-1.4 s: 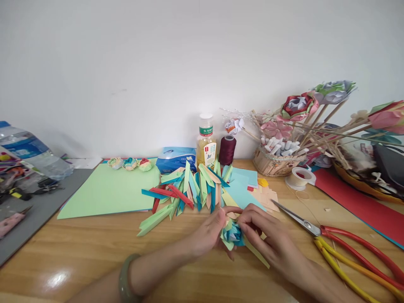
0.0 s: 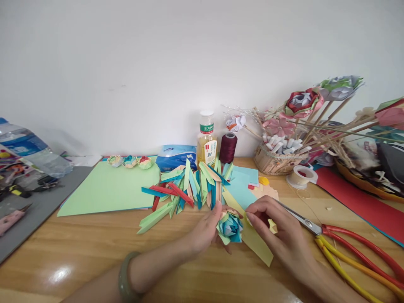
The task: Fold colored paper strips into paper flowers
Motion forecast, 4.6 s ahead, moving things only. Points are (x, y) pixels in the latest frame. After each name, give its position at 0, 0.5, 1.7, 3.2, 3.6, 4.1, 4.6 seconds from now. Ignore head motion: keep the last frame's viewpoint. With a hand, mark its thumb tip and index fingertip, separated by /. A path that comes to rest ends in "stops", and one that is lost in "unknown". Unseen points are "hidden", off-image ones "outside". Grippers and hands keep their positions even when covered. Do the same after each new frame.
teal, green and peach paper flower: (230, 226) (229, 231) (227, 234) (229, 232) (230, 235) (229, 235) (229, 230)
left hand: (221, 197)/(240, 215) (219, 198)/(237, 219) (216, 196)/(235, 225) (223, 201)/(233, 221) (227, 205)/(236, 221) (227, 210)/(233, 224) (219, 199)/(232, 227)
right hand: (249, 213)/(247, 219) (240, 220)/(242, 233) (240, 233)/(236, 233) (243, 231)/(237, 230) (242, 230)/(236, 231) (240, 234)/(236, 232) (239, 222)/(235, 228)

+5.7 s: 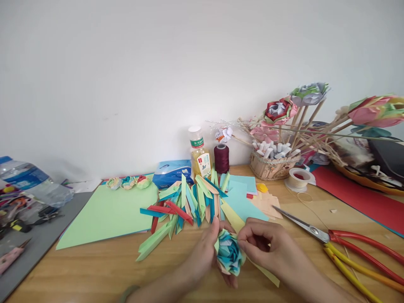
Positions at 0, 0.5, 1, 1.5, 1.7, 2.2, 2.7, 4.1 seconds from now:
teal, green and peach paper flower: (229, 252) (229, 254) (229, 228) (226, 228) (225, 228) (227, 227) (231, 230) (233, 233)
left hand: (216, 214)/(234, 238) (216, 213)/(236, 239) (207, 210)/(231, 209) (213, 208)/(235, 219) (213, 211)/(233, 213) (216, 212)/(231, 207) (223, 216)/(234, 208) (225, 219)/(236, 212)
right hand: (239, 239)/(241, 253) (235, 241)/(242, 252) (237, 222)/(244, 234) (234, 232)/(241, 243) (235, 232)/(240, 246) (246, 228)/(240, 231) (245, 228)/(237, 228) (245, 229)/(239, 227)

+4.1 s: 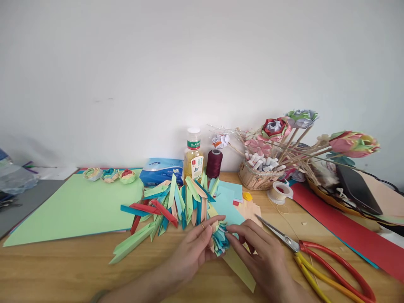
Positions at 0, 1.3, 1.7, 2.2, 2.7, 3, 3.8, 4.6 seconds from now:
teal, green and peach paper flower: (219, 238) (214, 247) (215, 253) (215, 252) (218, 251) (216, 247) (216, 252) (214, 253)
left hand: (214, 224)/(224, 218) (206, 216)/(219, 232) (211, 221)/(226, 245) (210, 219)/(225, 245) (215, 226)/(226, 240) (213, 222)/(226, 237) (213, 224)/(227, 236) (201, 212)/(222, 254)
right hand: (231, 235)/(226, 233) (227, 241)/(221, 242) (219, 248)/(217, 250) (226, 247)/(218, 249) (224, 238)/(221, 244) (237, 251)/(223, 242) (237, 253)/(223, 246) (223, 243)/(221, 256)

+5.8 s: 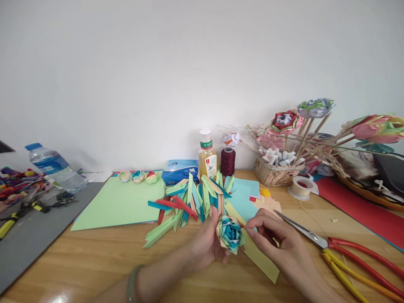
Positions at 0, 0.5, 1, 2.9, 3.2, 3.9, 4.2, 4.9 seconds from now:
teal, green and peach paper flower: (230, 233) (230, 239) (230, 244) (232, 253) (231, 231) (235, 222) (236, 225) (236, 228)
left hand: (215, 204)/(241, 225) (219, 206)/(240, 234) (222, 208)/(242, 234) (229, 210)/(237, 247) (223, 206)/(237, 225) (236, 234)/(236, 203) (240, 242)/(238, 208) (244, 249)/(236, 215)
right hand: (246, 226)/(244, 237) (244, 239)/(235, 240) (245, 244)/(237, 247) (241, 247)/(240, 262) (243, 240)/(238, 236) (253, 226)/(250, 226) (254, 232)/(249, 230) (257, 230)/(253, 233)

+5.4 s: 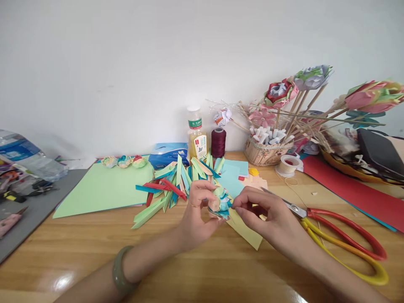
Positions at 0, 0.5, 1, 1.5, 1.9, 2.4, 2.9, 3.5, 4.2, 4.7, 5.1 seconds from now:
teal, green and peach paper flower: (220, 205) (221, 207) (225, 200) (224, 200) (217, 198) (224, 206) (224, 208) (226, 211) (225, 211) (225, 211) (225, 207)
left hand: (225, 217)/(216, 201) (218, 213)/(222, 213) (223, 215)/(222, 181) (227, 215)/(226, 186) (225, 214)/(219, 184) (227, 224)/(226, 192) (228, 225)/(228, 195) (228, 232)/(229, 197) (229, 234)/(228, 198) (228, 236)/(227, 198) (223, 220)/(225, 187)
right hand: (237, 205)/(236, 216) (233, 207)/(233, 214) (237, 201)/(236, 209) (240, 207)/(235, 202) (237, 204)/(230, 202) (236, 207)/(236, 212) (234, 211)/(235, 211) (237, 207)/(235, 212) (235, 212)/(234, 215) (235, 215)/(237, 222) (239, 208)/(236, 210)

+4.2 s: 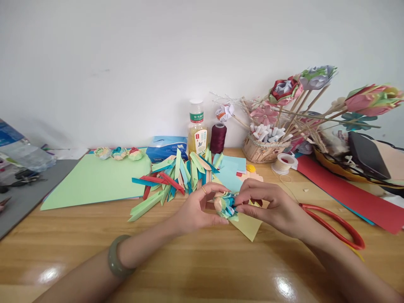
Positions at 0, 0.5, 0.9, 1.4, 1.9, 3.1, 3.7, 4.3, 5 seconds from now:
teal, green and peach paper flower: (226, 205) (226, 205) (226, 201) (225, 200) (227, 204) (226, 201) (222, 197) (229, 195) (230, 201)
left hand: (230, 227)/(228, 192) (228, 228)/(228, 193) (224, 214)/(226, 182) (216, 190)/(229, 191) (221, 194)/(231, 189) (220, 190)/(229, 183) (214, 183)/(224, 185) (216, 190)/(215, 190) (219, 206)/(216, 200)
right hand: (236, 206)/(234, 209) (236, 208)/(238, 215) (240, 202)/(237, 204) (239, 199)/(235, 198) (239, 197)/(237, 202) (240, 199)/(234, 201) (224, 211)/(222, 181) (229, 200)/(230, 188) (236, 204)/(234, 196)

